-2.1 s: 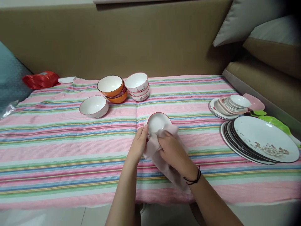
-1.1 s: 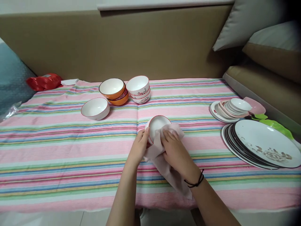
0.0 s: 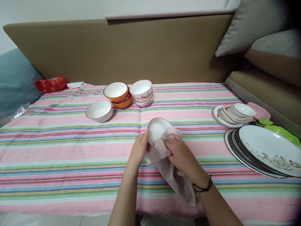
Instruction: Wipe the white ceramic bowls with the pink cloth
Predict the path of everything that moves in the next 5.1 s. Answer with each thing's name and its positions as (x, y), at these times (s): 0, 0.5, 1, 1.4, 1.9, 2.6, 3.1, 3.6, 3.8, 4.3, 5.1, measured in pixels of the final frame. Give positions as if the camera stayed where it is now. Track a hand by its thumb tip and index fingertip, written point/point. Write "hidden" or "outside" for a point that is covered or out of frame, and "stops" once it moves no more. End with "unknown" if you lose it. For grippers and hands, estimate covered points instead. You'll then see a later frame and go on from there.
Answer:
pink cloth: (168, 163) (168, 164) (169, 166) (171, 166) (169, 169) stops
left hand: (149, 129)/(153, 138) (152, 130)/(153, 140) (155, 128)/(155, 139) (161, 130)/(154, 127) (154, 130)/(143, 126) (150, 128)/(148, 128) (153, 130)/(152, 132) (152, 128)/(153, 134) (154, 129)/(154, 133) (158, 131)/(155, 131) (158, 130)/(152, 131)
right hand: (172, 152)/(163, 153) (168, 153)/(158, 144) (167, 153)/(160, 152) (170, 150)/(163, 150) (164, 154)/(157, 154) (165, 153)/(154, 144) (166, 154)/(160, 155) (166, 153)/(160, 154) (168, 153)/(161, 150) (164, 152)/(158, 152) (165, 153)/(159, 152)

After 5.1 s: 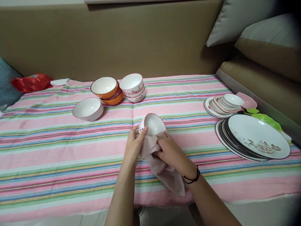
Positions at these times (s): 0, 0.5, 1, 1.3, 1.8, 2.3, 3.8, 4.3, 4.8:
left hand: (149, 125)/(144, 127) (145, 125)/(147, 131) (145, 125)/(146, 131) (147, 126)/(147, 130) (147, 125)/(147, 130) (148, 126)/(147, 132) (144, 124)/(146, 132) (151, 131)/(144, 127) (147, 125)/(141, 122)
right hand: (158, 148)/(152, 147) (157, 148)/(152, 150) (159, 149)/(152, 149) (164, 149)/(154, 143) (163, 148)/(153, 144) (161, 150)/(152, 142) (146, 149)/(147, 150) (161, 148)/(152, 138) (151, 151)/(152, 153)

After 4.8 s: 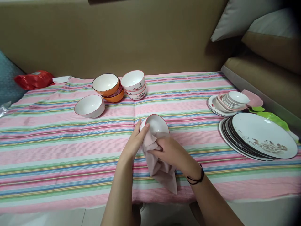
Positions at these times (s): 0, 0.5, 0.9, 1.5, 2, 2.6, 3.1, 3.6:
pink cloth: (159, 163) (160, 159) (161, 158) stops
left hand: (148, 123)/(143, 119) (151, 127)/(142, 119) (157, 145)/(141, 117) (138, 124)/(139, 126) (148, 126)/(143, 119) (145, 127)/(145, 120) (145, 127)/(145, 119) (148, 125)/(146, 119)
right hand: (153, 148)/(153, 151) (158, 146)/(150, 142) (158, 143)/(151, 144) (159, 144)/(153, 145) (158, 146)/(148, 138) (175, 119)/(174, 140) (170, 121)/(173, 137) (171, 121)/(172, 139)

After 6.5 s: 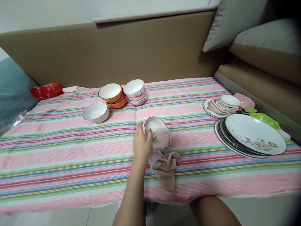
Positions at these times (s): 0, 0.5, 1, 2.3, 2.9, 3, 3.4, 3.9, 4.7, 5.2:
pink cloth: (163, 156) (163, 157) (163, 156) (162, 157) (161, 157) (161, 157) (161, 158) (153, 150) stops
left hand: (150, 129)/(145, 122) (149, 129)/(145, 123) (151, 129)/(146, 122) (151, 129)/(144, 121) (150, 128)/(148, 122) (149, 127)/(148, 121) (149, 124)/(149, 121) (146, 123)/(144, 126) (146, 123)/(147, 120) (148, 124)/(147, 124)

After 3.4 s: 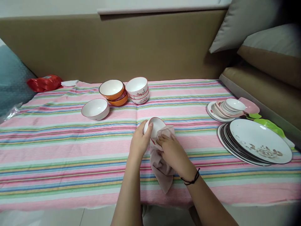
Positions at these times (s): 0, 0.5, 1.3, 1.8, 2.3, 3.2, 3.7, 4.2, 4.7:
pink cloth: (162, 160) (155, 152) (155, 153) (154, 152) (155, 153) (155, 153) stops
left hand: (152, 124)/(151, 121) (148, 123)/(146, 125) (148, 123)/(149, 119) (151, 124)/(149, 124) (150, 124)/(150, 124) (149, 124)/(150, 123) (150, 124)/(150, 123) stops
right hand: (162, 149)/(153, 143) (157, 140)/(151, 140) (152, 153)/(149, 149) (151, 151)/(147, 145) (157, 148)/(155, 151) (152, 148)/(153, 150) (160, 152)/(152, 144) (155, 153)/(151, 147) (162, 148)/(157, 150)

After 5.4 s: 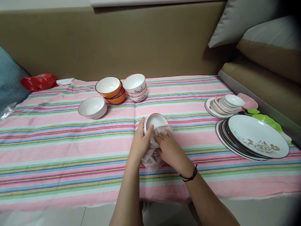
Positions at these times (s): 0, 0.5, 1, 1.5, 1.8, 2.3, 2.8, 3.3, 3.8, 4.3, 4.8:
right hand: (160, 147)/(152, 141) (158, 147)/(151, 140) (158, 150)/(154, 147) (156, 148)/(150, 145) (157, 148)/(152, 138) (154, 148)/(149, 139) (156, 146)/(151, 144) (156, 147)/(150, 141) (157, 147)/(151, 144) (158, 147)/(150, 142) (155, 148)/(149, 147)

